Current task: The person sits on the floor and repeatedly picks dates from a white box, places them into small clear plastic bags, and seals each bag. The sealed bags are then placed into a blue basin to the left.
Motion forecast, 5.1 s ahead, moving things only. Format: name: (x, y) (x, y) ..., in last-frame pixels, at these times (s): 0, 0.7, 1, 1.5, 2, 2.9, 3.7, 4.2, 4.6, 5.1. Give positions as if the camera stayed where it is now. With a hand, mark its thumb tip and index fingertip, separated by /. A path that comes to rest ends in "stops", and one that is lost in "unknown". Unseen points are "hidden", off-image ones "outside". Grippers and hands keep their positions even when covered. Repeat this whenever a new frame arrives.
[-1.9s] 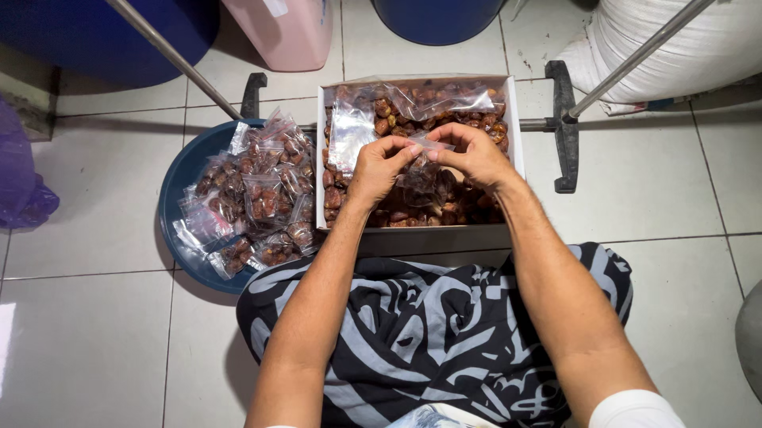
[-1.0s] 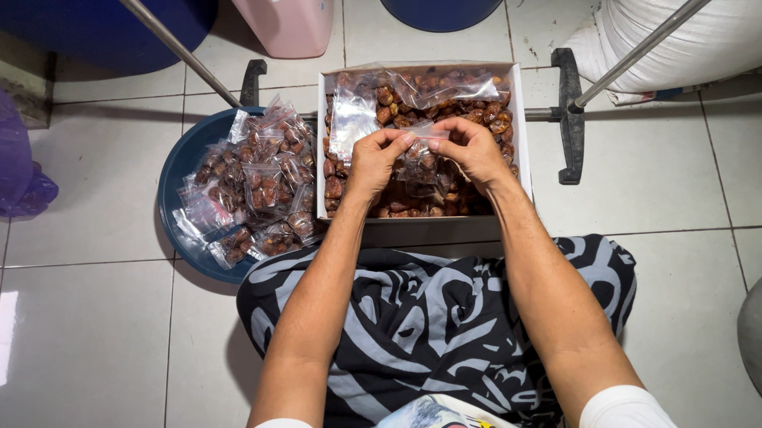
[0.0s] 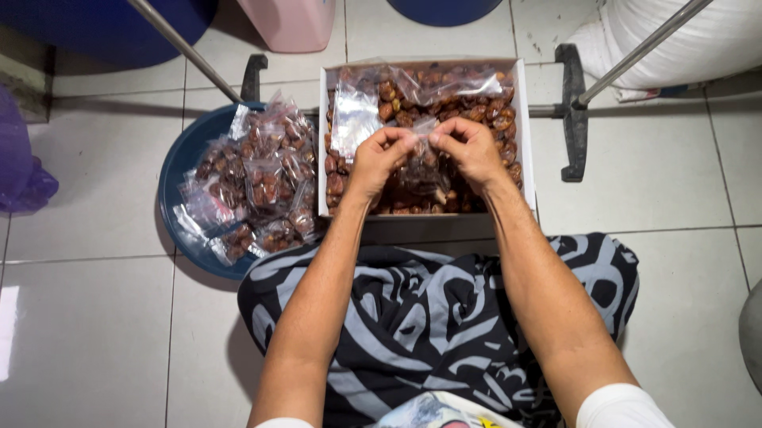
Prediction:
small clear zip bag of dates: (421, 160) (425, 165) (413, 162) (412, 172) stops
small clear zip bag with red strip: hidden hidden hidden (391, 153) (384, 155) (402, 156) (414, 159) (412, 165) (414, 166) (407, 156)
left hand: (411, 140)/(413, 137) (413, 143)/(420, 140) (404, 136)/(411, 132) (375, 132)/(377, 127) (360, 134)/(362, 131) (398, 135)/(403, 140) (411, 146)/(405, 151) (409, 146)/(407, 151) (409, 150)/(401, 156) (393, 150)/(383, 152)
right hand: (433, 139)/(433, 138) (433, 140)/(432, 137) (432, 131)/(427, 130) (433, 151)/(434, 145) (390, 175)/(386, 148) (407, 133)/(405, 134) (415, 145)/(415, 149) (417, 150)/(413, 154) (416, 147)/(424, 149) (425, 153)/(425, 150)

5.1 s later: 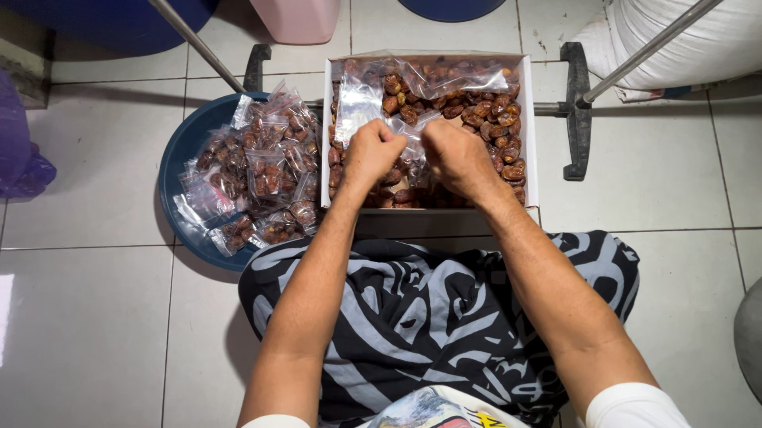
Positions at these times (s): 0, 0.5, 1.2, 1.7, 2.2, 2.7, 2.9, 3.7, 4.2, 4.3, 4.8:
small clear zip bag with red strip: (412, 147) (419, 146) (414, 138) (417, 143) (412, 148) (379, 138) (378, 139) (391, 139) (405, 147) (406, 144) (409, 140)
brown date: hidden hidden hidden hidden hidden hidden hidden (421, 125) (404, 135) stops
left hand: (398, 141)/(388, 143) (414, 138)/(409, 132) (415, 152)/(415, 111) (431, 166)/(418, 116) (413, 163)/(419, 131) (406, 145)/(372, 115) (406, 149)/(373, 116) (410, 153)/(384, 115) (419, 157)/(403, 119) (417, 158)/(405, 120) (428, 160)/(404, 106)
right hand: (431, 145)/(430, 142) (422, 129)/(421, 119) (415, 154)/(415, 150) (424, 147)/(414, 145) (408, 156)/(418, 141) (409, 146)/(412, 140) (416, 185)/(412, 183) (427, 129)/(428, 117) (406, 148)/(405, 128) (407, 145)/(411, 122) (415, 138)/(410, 123)

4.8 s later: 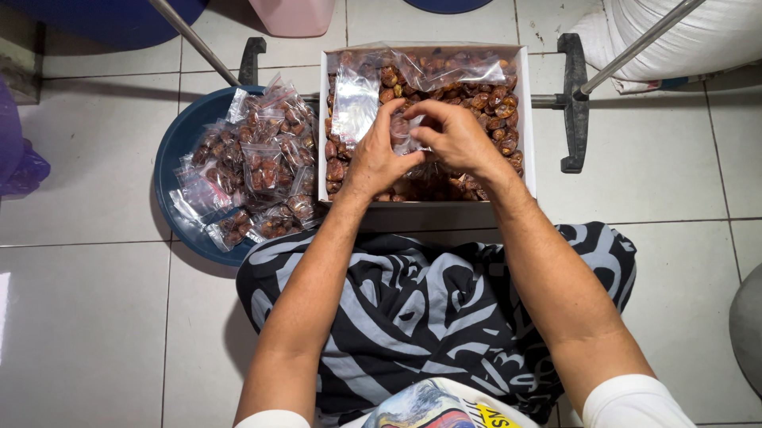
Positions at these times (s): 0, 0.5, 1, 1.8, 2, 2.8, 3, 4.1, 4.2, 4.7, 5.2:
small clear zip bag with red strip: (405, 136) (408, 138) (415, 146) (414, 151) (413, 154) (407, 132) (408, 133) (372, 131) stops
brown date: (401, 131) (403, 137) (407, 159) (406, 167) (406, 175) hidden hidden hidden hidden hidden hidden
left hand: (424, 156)/(400, 101) (399, 116)/(404, 116) (412, 119)/(418, 121) (418, 119)/(417, 122) (416, 122)/(414, 127) (412, 137)/(399, 106) (409, 161)/(391, 103) (392, 133)/(365, 113) (391, 134)/(362, 113) (393, 143)/(361, 118) (392, 141)/(362, 115)
right hand: (411, 133)/(406, 118) (427, 128)/(414, 119) (415, 175)/(404, 146) (413, 179)/(403, 163) (416, 189)/(404, 171) (422, 137)/(420, 136) (409, 149)/(411, 142) (407, 125)/(406, 125) (400, 162)/(403, 153) (396, 165)/(386, 147) (405, 179)/(408, 151)

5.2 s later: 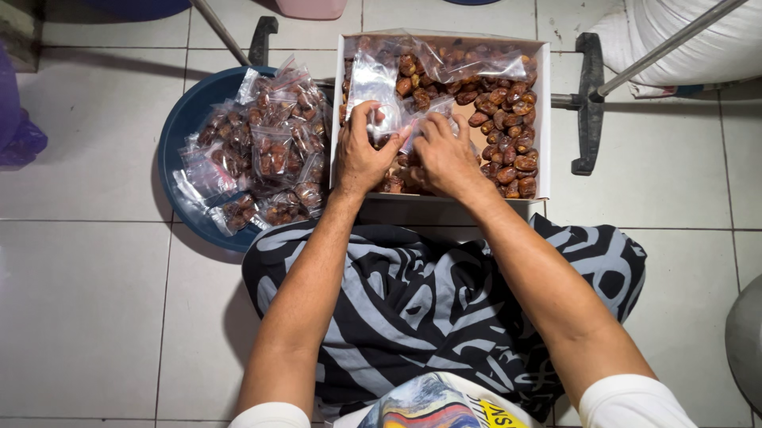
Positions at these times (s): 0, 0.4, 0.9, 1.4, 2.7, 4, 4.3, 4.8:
small clear zip bag with red strip: (383, 122) (399, 125) (407, 135) (413, 128) (423, 135) (416, 130) (419, 135) (413, 139)
brown date: hidden (427, 105) (411, 124) (412, 123) (423, 129) hidden hidden hidden
left hand: (407, 133)/(378, 104) (409, 137)/(387, 102) (425, 139)/(406, 111) (419, 138)/(410, 96) (417, 101)/(424, 111) (418, 149)/(404, 112) (413, 154)/(407, 116) (426, 155)/(411, 120)
right hand: (417, 172)/(421, 143) (441, 121)/(446, 100) (412, 138)/(417, 119) (417, 133)/(419, 120) (428, 133)/(440, 125) (432, 137)/(440, 135) (443, 135)/(427, 133) (416, 147)/(417, 134)

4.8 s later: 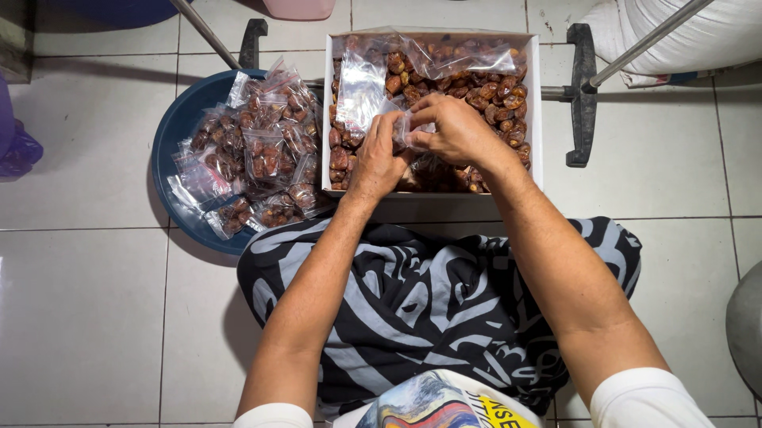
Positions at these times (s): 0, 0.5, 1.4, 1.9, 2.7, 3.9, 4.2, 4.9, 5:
small clear zip bag with red strip: (404, 134) (411, 130) (390, 120) (384, 120) (393, 122) (395, 122) stops
brown date: hidden hidden hidden hidden (426, 85) (399, 122) stops
left hand: (418, 151)/(401, 115) (418, 152)/(406, 118) (404, 136)/(370, 104) (400, 135)/(366, 106) (398, 142)/(376, 107) (405, 152)/(388, 105) (403, 150)/(383, 107) (393, 123)/(403, 116) (385, 123)/(396, 116)
right hand: (407, 143)/(408, 130) (420, 149)/(428, 120) (427, 95)/(427, 92) (414, 113)/(423, 101) (438, 93)/(437, 82) (400, 143)/(403, 121) (406, 138)/(393, 114) (436, 126)/(400, 109) (429, 129)/(395, 112)

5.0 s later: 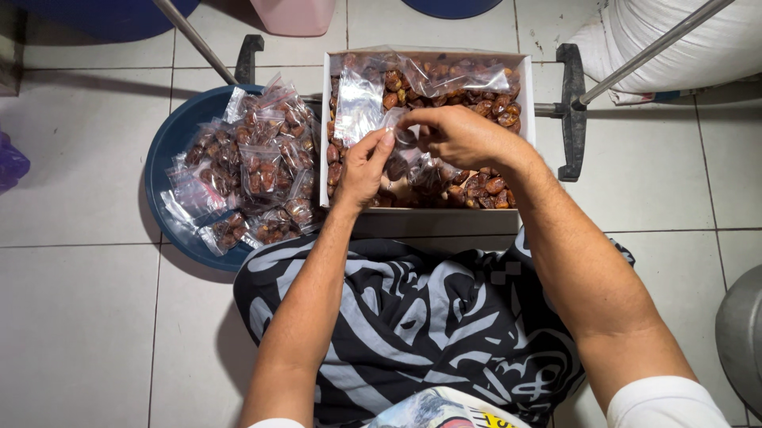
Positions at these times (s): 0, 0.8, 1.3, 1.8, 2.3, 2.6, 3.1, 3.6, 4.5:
small clear zip bag with red strip: (399, 144) (396, 142) (397, 146) (396, 143) (399, 138) (402, 137) (414, 137) (413, 136) (409, 144)
brown date: hidden hidden hidden hidden hidden hidden hidden (457, 109) (419, 127)
left hand: (389, 139)/(398, 132) (385, 135)/(395, 128) (386, 138)/(395, 131) (398, 152)/(395, 122) (402, 161)/(389, 113) (418, 151)/(391, 114) (432, 152)/(405, 110) (426, 157)/(403, 114) (401, 145)/(406, 124)
right hand: (432, 145)/(399, 128) (415, 156)/(403, 143) (409, 164)/(403, 147) (409, 140)/(407, 137) (417, 126)/(411, 121) (435, 123)/(437, 120) (455, 145)/(456, 140) (451, 110)/(457, 99) (426, 129)/(426, 119)

